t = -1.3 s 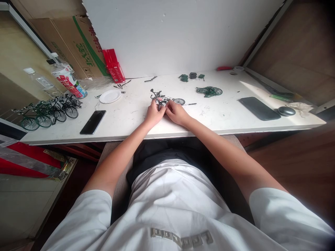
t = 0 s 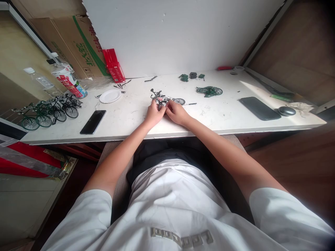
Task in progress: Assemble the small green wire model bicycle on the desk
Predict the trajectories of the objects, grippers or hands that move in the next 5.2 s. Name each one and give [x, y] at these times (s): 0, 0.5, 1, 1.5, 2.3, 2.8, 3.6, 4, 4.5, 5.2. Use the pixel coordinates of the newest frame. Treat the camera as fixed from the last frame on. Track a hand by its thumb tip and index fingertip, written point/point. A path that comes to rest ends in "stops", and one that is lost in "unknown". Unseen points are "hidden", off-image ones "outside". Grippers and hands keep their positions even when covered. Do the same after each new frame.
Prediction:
left hand: [164, 108]/[162, 101] [164, 108]/[162, 100] [164, 108]/[162, 101] [164, 108]/[162, 100] [165, 106]/[161, 99] [166, 103]/[161, 98] stops

